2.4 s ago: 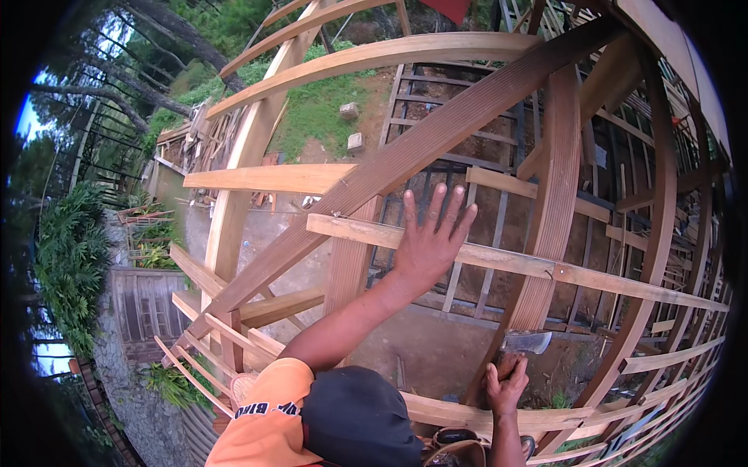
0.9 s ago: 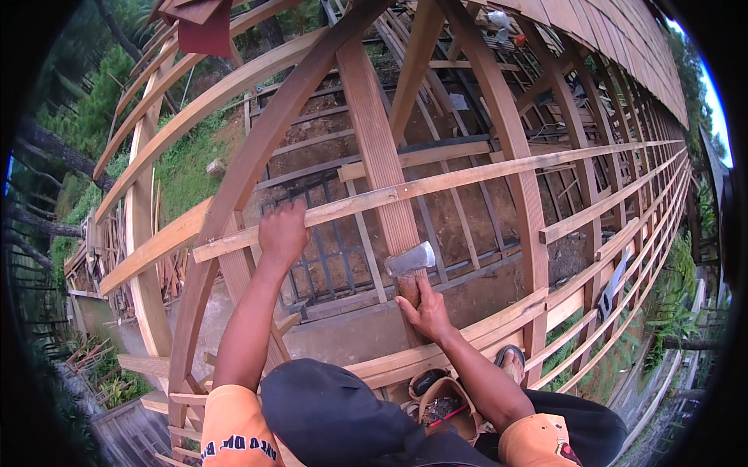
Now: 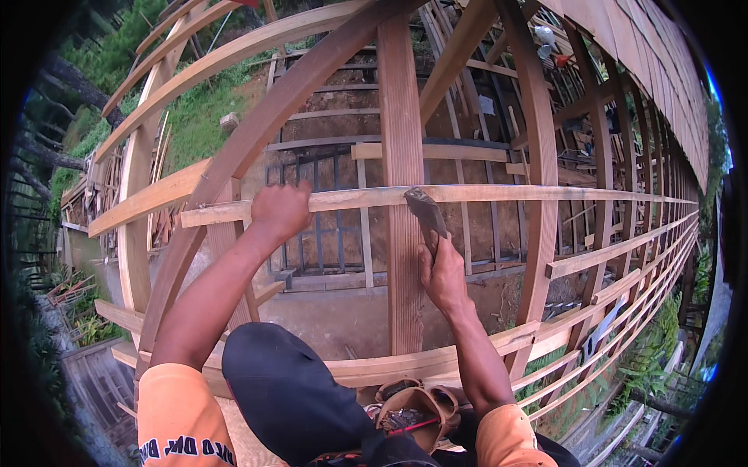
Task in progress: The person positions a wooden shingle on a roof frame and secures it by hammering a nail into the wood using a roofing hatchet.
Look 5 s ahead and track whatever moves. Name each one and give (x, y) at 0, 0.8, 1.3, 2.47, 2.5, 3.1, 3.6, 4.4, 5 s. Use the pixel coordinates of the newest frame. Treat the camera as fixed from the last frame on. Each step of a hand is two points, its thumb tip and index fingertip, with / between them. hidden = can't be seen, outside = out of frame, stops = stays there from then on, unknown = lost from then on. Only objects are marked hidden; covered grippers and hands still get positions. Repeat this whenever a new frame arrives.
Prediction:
roofing hatchet with wooden handle: (429, 222) (542, 283) (576, 222) (451, 228) (454, 230) (589, 352) (543, 368) (551, 341) (564, 308)
short pale wooden batten: (298, 203) (298, 203) (298, 203) (298, 203) (298, 203) (307, 201) (328, 249) (500, 310) (494, 307)
left hand: (300, 205)/(297, 197) (303, 202)/(301, 196) (304, 199)/(302, 196) (303, 200)/(301, 194) (302, 198)/(300, 192) (301, 193)/(311, 152) (297, 233)/(321, 196) (490, 304)/(490, 287) (482, 304)/(480, 288)
right hand: (426, 251)/(437, 229) (469, 275)/(501, 235) (511, 235)/(532, 198) (436, 251)/(446, 247) (436, 253)/(446, 248) (575, 392)/(594, 375) (521, 384)/(528, 375) (538, 344)/(539, 341) (549, 322)/(558, 321)

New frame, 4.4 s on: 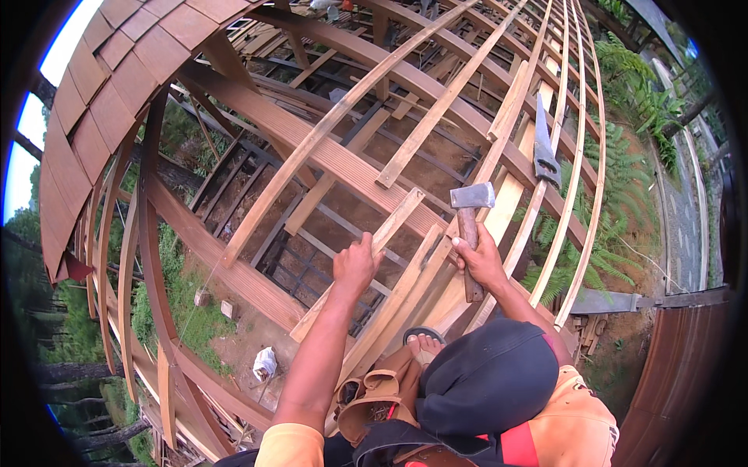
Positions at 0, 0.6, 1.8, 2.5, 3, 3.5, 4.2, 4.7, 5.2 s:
roofing hatchet with wooden handle: (469, 222) (444, 174) (383, 263) (400, 268) (368, 295) (410, 237) (460, 189) (448, 196) (454, 208)
short pale wooden batten: (358, 263) (360, 267) (366, 267) (345, 276) (347, 273) (352, 271) (356, 271) (348, 276) (348, 269)
left hand: (382, 254)/(365, 245) (382, 260)/(366, 252) (385, 258)/(374, 250) (354, 282)/(340, 273) (359, 279)/(344, 272) (363, 278)/(348, 270) (367, 278)/(349, 272) (360, 279)/(342, 273) (361, 273)/(342, 270)
right hand: (454, 239)/(461, 233) (447, 210)/(461, 198) (405, 277)/(410, 249) (417, 281)/(423, 258) (397, 294)/(410, 273) (422, 256)/(435, 238) (448, 217)/(457, 210) (444, 230)/(452, 222) (440, 238)/(447, 229)

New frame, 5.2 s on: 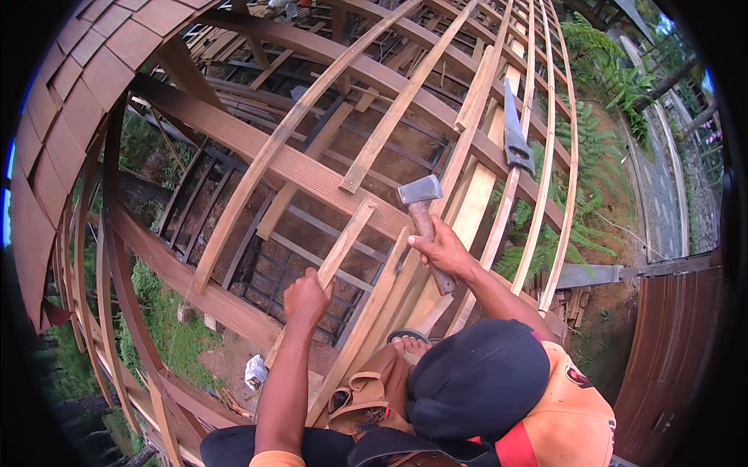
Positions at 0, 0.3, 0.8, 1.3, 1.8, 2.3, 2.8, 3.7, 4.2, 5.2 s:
roofing hatchet with wooden handle: (422, 214) (482, 225) (470, 218) (469, 229) stops
short pale wooden batten: (319, 280) (319, 277) (313, 283) (319, 283) (314, 286) (316, 278) (161, 293) (162, 294) (154, 333) (244, 258)
left hand: (333, 283)/(314, 282) (329, 283)/(311, 282) (329, 283)/(310, 283) (337, 281)/(317, 279) (333, 283)/(314, 279) (338, 275)/(322, 268) (152, 325)/(226, 302) (80, 367)/(76, 341) (94, 400)/(82, 336) (147, 381)/(155, 340)
right hand: (410, 240)/(417, 228) (463, 234)/(473, 227) (455, 224)/(469, 218) (487, 238)/(503, 229) (492, 243)/(501, 236) (552, 232)/(553, 199) (240, 360)/(173, 265) (240, 291)/(193, 273) (301, 232)/(261, 204) (410, 211)/(423, 185)

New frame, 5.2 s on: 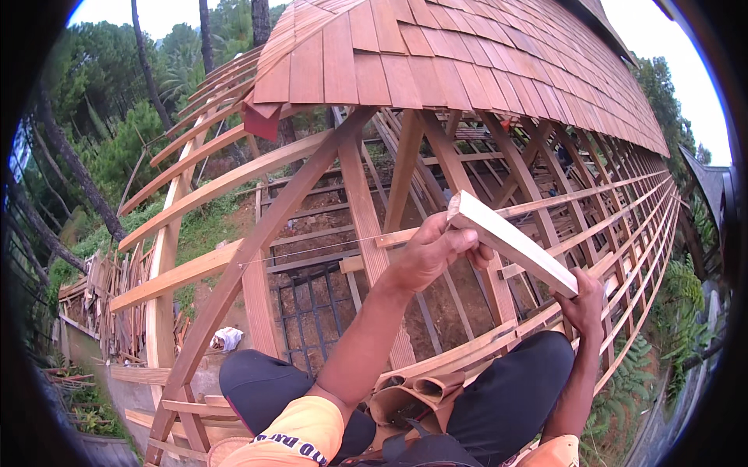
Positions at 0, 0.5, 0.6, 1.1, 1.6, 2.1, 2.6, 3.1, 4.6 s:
short pale wooden batten: (517, 245) (467, 341) (463, 342) (490, 316) (525, 306) (518, 301) (516, 289) (511, 269) (462, 320)
left hand: (468, 234)/(489, 228) (451, 314)/(455, 327) (444, 300)/(445, 323) (385, 273)/(375, 279) (392, 292)/(356, 271) (395, 294)/(362, 273) (416, 285)/(377, 263) (405, 286)/(366, 275) (435, 248)/(454, 266)
right hand: (556, 289)/(567, 282) (491, 395)/(491, 390) (485, 398)/(486, 394) (490, 384)/(494, 378) (516, 357)/(531, 353) (509, 348)/(521, 341) (507, 322)/(516, 317) (509, 293)/(511, 295) (474, 402)/(486, 388)

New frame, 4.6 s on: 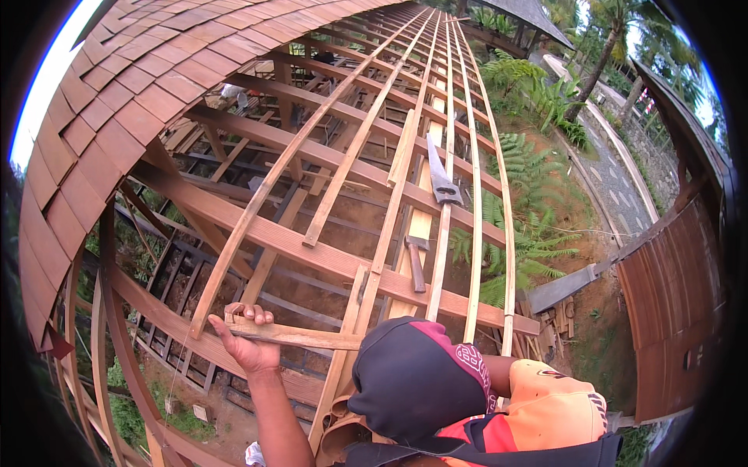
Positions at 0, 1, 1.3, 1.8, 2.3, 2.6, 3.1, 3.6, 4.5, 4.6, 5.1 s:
roofing hatchet with wooden handle: (416, 258) (416, 258) (410, 255) (413, 243) (312, 233) (298, 242) (291, 230) (317, 209) (89, 329) (133, 367) (158, 358)
short pale wooden batten: (298, 336) (206, 383) (154, 406) (290, 349) (287, 318) (286, 312) (288, 301) (103, 311) (158, 372) (164, 369) (100, 431)
left hand: (205, 319)/(238, 310) (130, 410)/(177, 374) (133, 425)/(143, 374) (293, 298)/(298, 317) (289, 275)/(282, 290) (291, 274)/(280, 288) (293, 274)/(280, 287) (86, 314)/(116, 279) (166, 353)/(156, 361) (170, 352)/(159, 360) (98, 441)/(93, 395)
right hand: (399, 366)/(396, 344) (369, 303)/(369, 288) (405, 275)/(412, 248) (406, 277)/(418, 255) (323, 262)/(319, 247) (313, 256)/(310, 240) (305, 258)/(304, 248) (322, 243)/(319, 236) (165, 387)/(115, 335) (203, 363)/(188, 339) (204, 372)/(199, 355)

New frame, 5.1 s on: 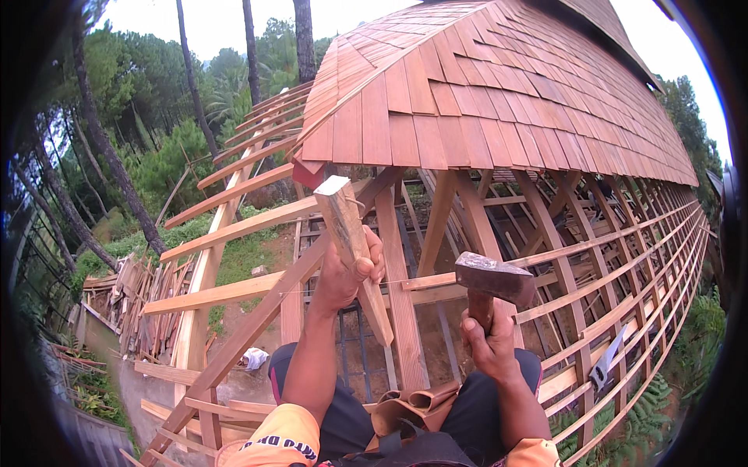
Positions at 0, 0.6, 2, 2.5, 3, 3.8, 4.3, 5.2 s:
roofing hatchet with wooden handle: (486, 292) (421, 336) (538, 271) (474, 301) (402, 334) (411, 324) (436, 316) (526, 251)
short pale wooden batten: (356, 259) (383, 331) (361, 393) (350, 378) (341, 364) (339, 359) (344, 371) (427, 281)
left hand: (365, 264)/(373, 243) (399, 252)/(419, 279) (392, 363)/(371, 341) (376, 368)/(370, 369) (377, 352)/(369, 357) (368, 356)/(362, 359) (359, 375)/(360, 364) (431, 304)/(431, 299)
right hand: (468, 318)/(470, 308) (432, 344)/(450, 313) (519, 295)/(519, 285) (476, 319)/(479, 300) (421, 353)/(421, 340) (418, 344)/(422, 333) (433, 335)/(438, 322) (525, 282)/(528, 253)

